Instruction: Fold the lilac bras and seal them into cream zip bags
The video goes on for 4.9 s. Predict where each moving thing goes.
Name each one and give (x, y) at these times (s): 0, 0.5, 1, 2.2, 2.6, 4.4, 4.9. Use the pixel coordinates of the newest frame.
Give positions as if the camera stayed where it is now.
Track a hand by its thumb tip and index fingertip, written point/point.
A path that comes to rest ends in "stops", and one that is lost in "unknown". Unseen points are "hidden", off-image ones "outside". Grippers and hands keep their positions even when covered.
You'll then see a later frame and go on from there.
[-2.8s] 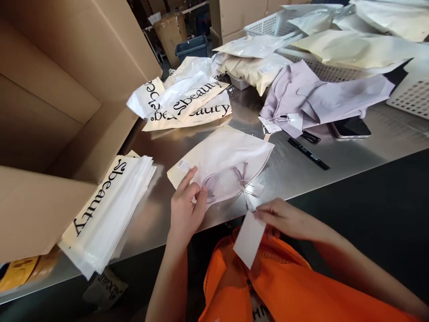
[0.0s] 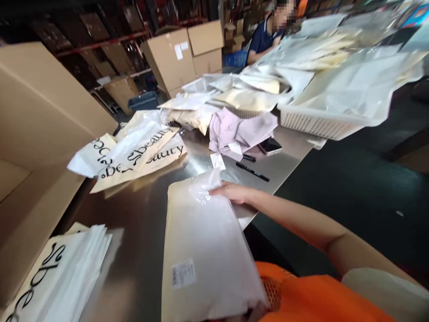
cream zip bag: (204, 250) (237, 78) (254, 92) stops
cream zip bag: (191, 118) (191, 118) (191, 118) (183, 235) (176, 244) (190, 255) (190, 250)
right hand: (209, 194)/(209, 194) (282, 47)/(270, 44) (200, 140)/(201, 137) (198, 181)/(213, 182) (221, 207)/(239, 212) unknown

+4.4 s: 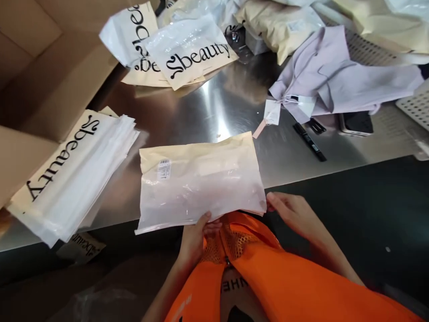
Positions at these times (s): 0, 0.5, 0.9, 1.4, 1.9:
cream zip bag: (201, 183) (200, 180) (191, 177) (203, 171) (209, 166)
left hand: (211, 212)/(211, 214) (205, 213)/(200, 210) (243, 207)/(243, 217) (147, 226)/(146, 227) (214, 199)/(213, 202)

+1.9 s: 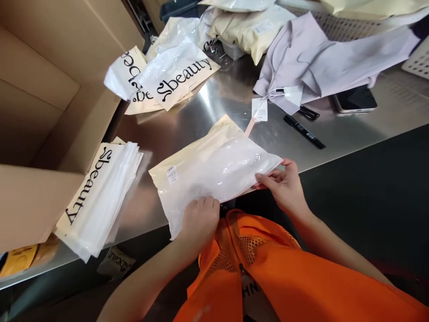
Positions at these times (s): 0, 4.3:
left hand: (212, 204)/(212, 207) (165, 195)/(165, 181)
right hand: (257, 173)/(277, 164) (264, 129)/(276, 115)

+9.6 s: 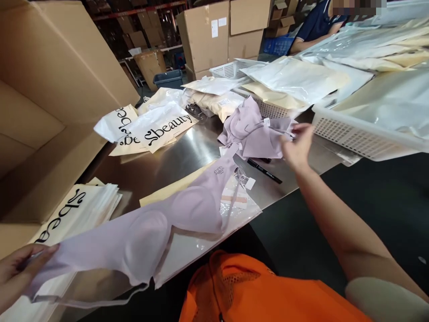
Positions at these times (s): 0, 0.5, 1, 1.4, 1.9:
lilac bra with hang tag: hidden (172, 218) (190, 196) (197, 189) (181, 201)
lilac bra with white tags: (258, 132) (224, 155) stops
right hand: (277, 135)/(284, 123) (232, 156)/(230, 152) (259, 123)/(261, 115) (215, 120)/(222, 111) (206, 212)/(203, 205)

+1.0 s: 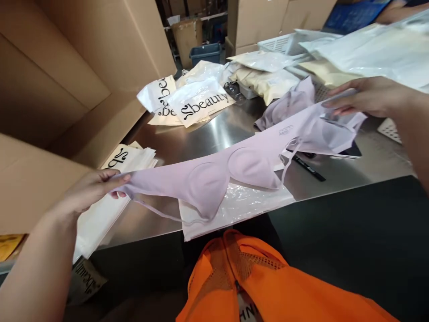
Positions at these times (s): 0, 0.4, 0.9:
lilac bra with hang tag: (227, 172) (234, 166) (220, 173)
left hand: (130, 170)/(118, 182) (216, 135)/(220, 149) (153, 174)/(157, 176)
right hand: (322, 107)/(326, 98) (281, 92)/(286, 84) (246, 188)/(241, 182)

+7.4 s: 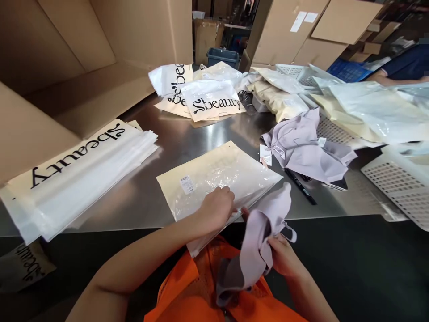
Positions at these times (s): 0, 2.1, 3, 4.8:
cream zip bag: (216, 186) (269, 172) (286, 175) (245, 178)
lilac bra with hang tag: hidden (270, 187) (257, 188) hidden
left hand: (232, 207)/(229, 208) (234, 191)/(234, 172) (261, 175)/(268, 166) (234, 230)/(223, 237)

